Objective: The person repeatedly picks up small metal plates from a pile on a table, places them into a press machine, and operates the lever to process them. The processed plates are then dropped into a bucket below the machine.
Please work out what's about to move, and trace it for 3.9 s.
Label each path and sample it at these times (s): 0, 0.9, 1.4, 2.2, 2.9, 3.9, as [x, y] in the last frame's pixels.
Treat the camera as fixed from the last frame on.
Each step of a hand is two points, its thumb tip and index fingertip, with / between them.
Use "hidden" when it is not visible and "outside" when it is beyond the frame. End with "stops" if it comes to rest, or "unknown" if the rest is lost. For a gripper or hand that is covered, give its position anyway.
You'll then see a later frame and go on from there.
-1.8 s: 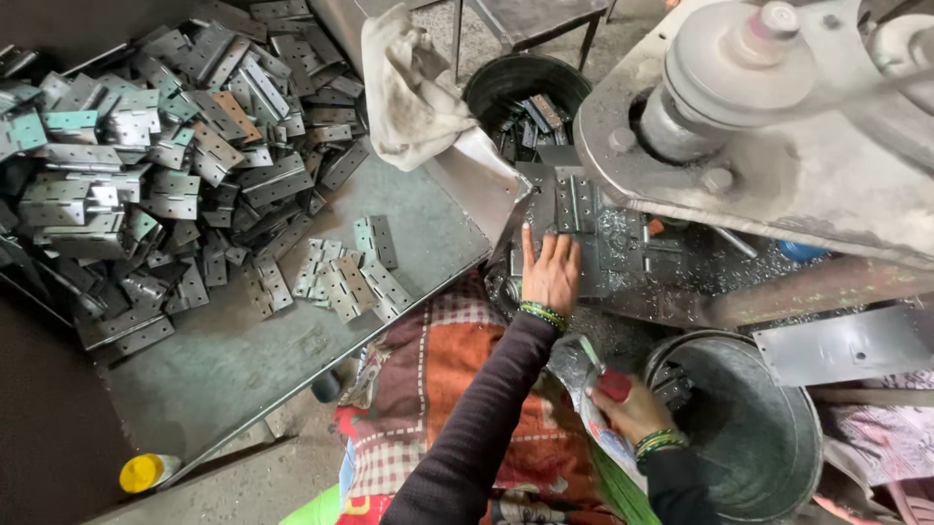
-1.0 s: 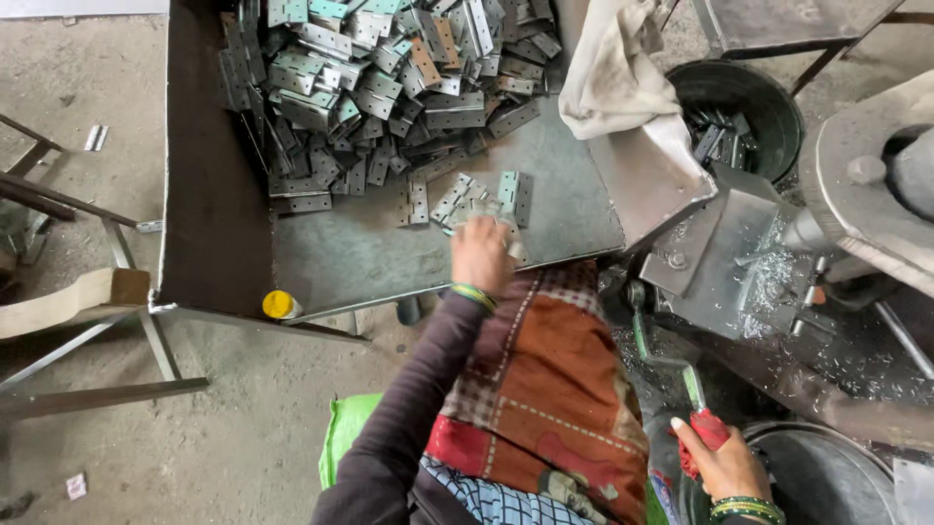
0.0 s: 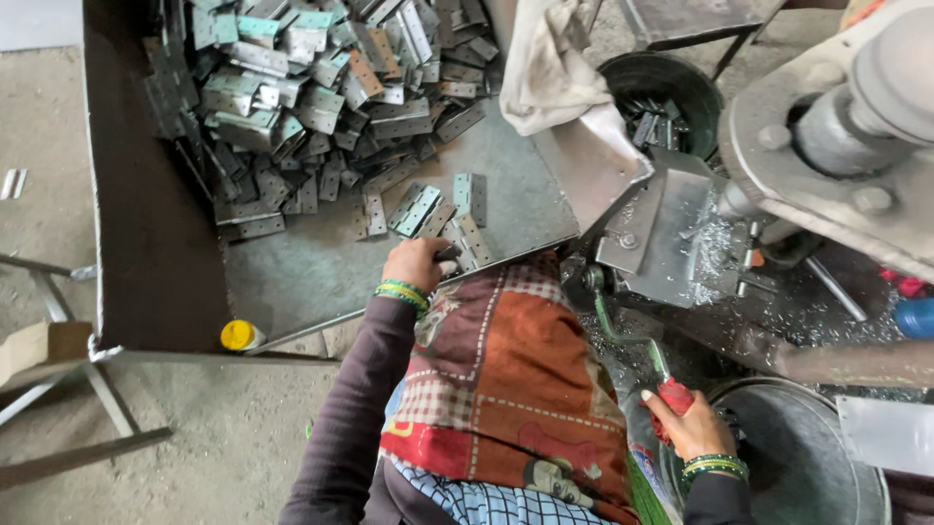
red-handled machine lever: [674, 397] [679, 408] [673, 412] [681, 407] [686, 402] [663, 413]
brownish steel hinge plate: [442, 258] [677, 270] [686, 251] [680, 247] [687, 229] [691, 210]
left hand: [444, 263]/[448, 246] [657, 307]/[659, 276] [678, 294]/[670, 260] [669, 286]/[667, 258] [671, 265]/[674, 238] [669, 232]/[675, 215]
right hand: [647, 394]/[683, 402] [651, 404]/[682, 408] [647, 408]/[671, 409] [651, 403]/[673, 405] [663, 404]/[695, 415] [640, 404]/[661, 402]

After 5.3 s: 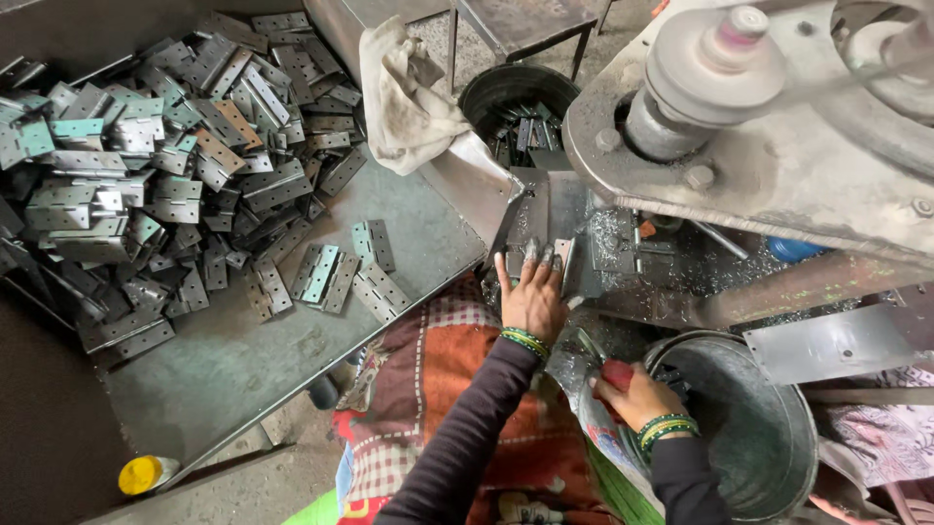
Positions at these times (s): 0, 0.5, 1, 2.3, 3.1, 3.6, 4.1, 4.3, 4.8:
red-handled machine lever: [617, 375] [606, 389] [617, 366] [606, 390] [600, 393] stops
steel hinge plate: [559, 262] [561, 241] [568, 249] [570, 244] [567, 247] [569, 234] [567, 220] [567, 219] [568, 207]
left hand: [562, 297]/[554, 258] [560, 276]/[552, 244] [562, 258]/[560, 233] [573, 285]/[560, 246] [564, 283]/[560, 257] [562, 267]/[557, 243] [557, 259]/[558, 232] [560, 266]/[558, 239] [559, 252]/[557, 232]
right hand: [592, 379]/[631, 369] [583, 391]/[610, 385] [593, 375]/[632, 368] [588, 393]/[615, 388] [575, 391]/[600, 382] [574, 396]/[602, 386] [580, 393]/[607, 386] [576, 393]/[603, 386] [571, 396]/[594, 390]

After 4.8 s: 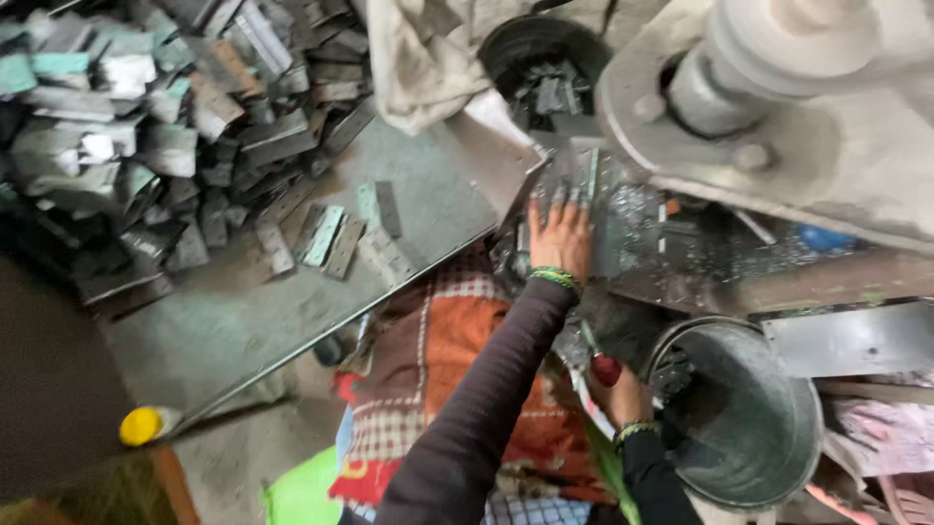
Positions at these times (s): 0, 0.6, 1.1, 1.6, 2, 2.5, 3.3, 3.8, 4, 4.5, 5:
red-handled machine lever: [604, 369] [623, 357] [617, 353] [616, 357] [615, 362] [616, 360] [631, 359] [623, 365] [623, 364] [625, 359] [618, 362]
silver hinge plate: [385, 255] [385, 255] [389, 251] [396, 253] [564, 218] [556, 224] [590, 213] [592, 198] [592, 189] [595, 176] [594, 173]
left hand: [579, 225]/[578, 203] [573, 256]/[569, 230] [403, 240]/[368, 217] [414, 252]/[402, 235] [557, 272]/[576, 240] [571, 261]/[546, 223] [587, 256]/[584, 227] [578, 247]/[583, 211] [580, 226]/[583, 191] [583, 207]/[584, 181] [598, 221]/[582, 192]
right hand: [578, 372]/[602, 367] [596, 359]/[616, 365] [595, 359]/[609, 369] [589, 361]/[619, 359] [591, 366]/[621, 361] [590, 363]/[617, 353] [608, 369]/[643, 369] [600, 370]/[624, 366] [600, 372]/[629, 369] [605, 369]/[627, 375] [596, 368]/[616, 367]

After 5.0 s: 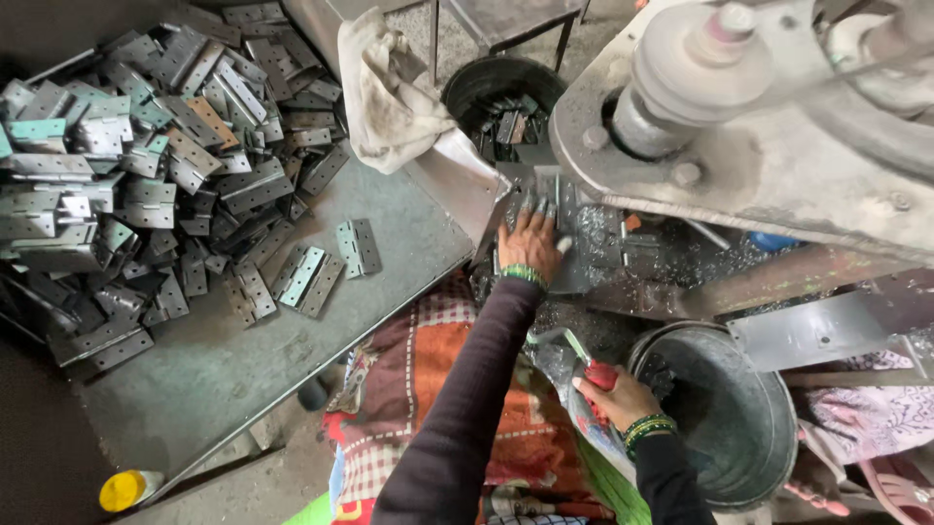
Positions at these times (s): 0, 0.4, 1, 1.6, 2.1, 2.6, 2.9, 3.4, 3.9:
steel hinge plate: hidden [565, 279] [565, 244] [556, 242] [557, 228] [559, 223] [558, 213] stops
left hand: [566, 242]/[548, 216] [542, 301]/[550, 284] [585, 292]/[581, 262] [559, 274]/[551, 240] [556, 260]/[549, 233] [552, 263]/[551, 240] [555, 250]/[552, 228] [556, 260]/[551, 235] [553, 264]/[551, 238]
right hand: [580, 384]/[600, 381] [580, 373]/[609, 368] [577, 378]/[599, 387] [585, 382]/[618, 371] [589, 380]/[620, 376] [584, 381]/[605, 377] [579, 381]/[605, 374] [587, 376]/[617, 371] [587, 380]/[613, 382]

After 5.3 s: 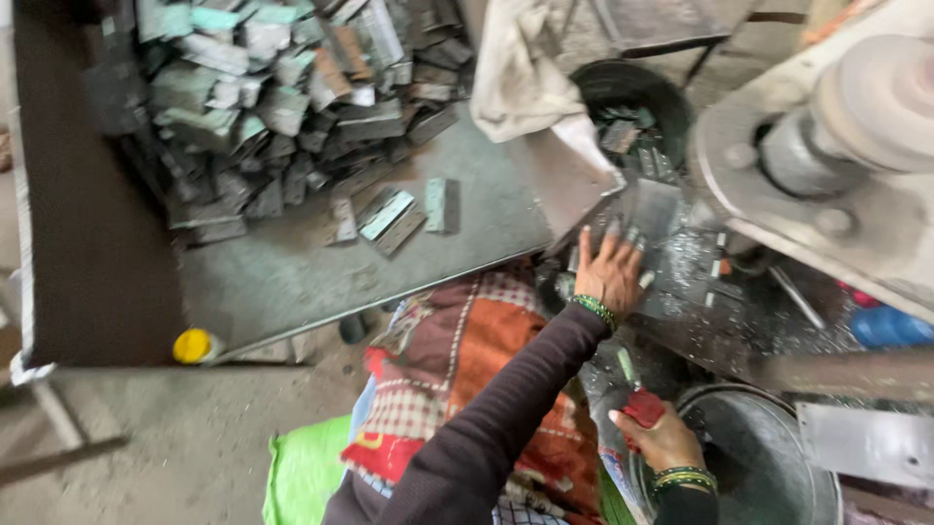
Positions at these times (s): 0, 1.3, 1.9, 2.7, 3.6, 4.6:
red-handled machine lever: [644, 408] [636, 400] [635, 410] [631, 416] [649, 407] [627, 419]
teal-tinted hinge plate: [442, 206] [464, 238] [633, 265] [645, 263] [643, 260] [654, 233]
left hand: [646, 273]/[638, 240] [474, 241]/[458, 212] [605, 302]/[637, 280] [636, 302]/[631, 267] [628, 297]/[631, 270] [635, 264]/[641, 235]

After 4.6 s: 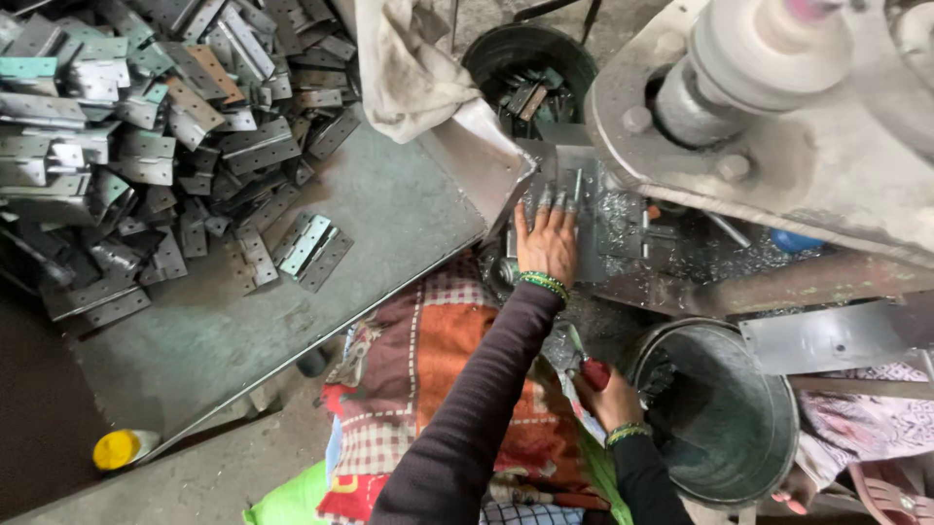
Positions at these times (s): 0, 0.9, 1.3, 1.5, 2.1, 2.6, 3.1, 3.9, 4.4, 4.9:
red-handled machine lever: [595, 375] [606, 362] [603, 355] [601, 353] [613, 355] [611, 359] [603, 369] [610, 362] [611, 360] [597, 372]
dark steel hinge plate: hidden hidden [597, 284] [583, 237] [575, 237] [572, 230] [572, 222] [575, 197] stops
left hand: [567, 229]/[567, 198] [591, 249]/[567, 208] [569, 287]/[584, 275] [585, 253]/[582, 235] [566, 273]/[560, 249] [567, 267]/[562, 246] [570, 260]/[564, 234] [566, 235]/[566, 205] [564, 242]/[565, 215] [564, 246]/[565, 215]
right hand: [572, 376]/[595, 367] [584, 369]/[613, 363] [582, 360]/[613, 357] [579, 360]/[615, 356] [594, 362]/[625, 358] [592, 370]/[620, 367] [580, 371]/[604, 363] [592, 369]/[616, 366] [587, 369]/[619, 367] [575, 370]/[594, 363]

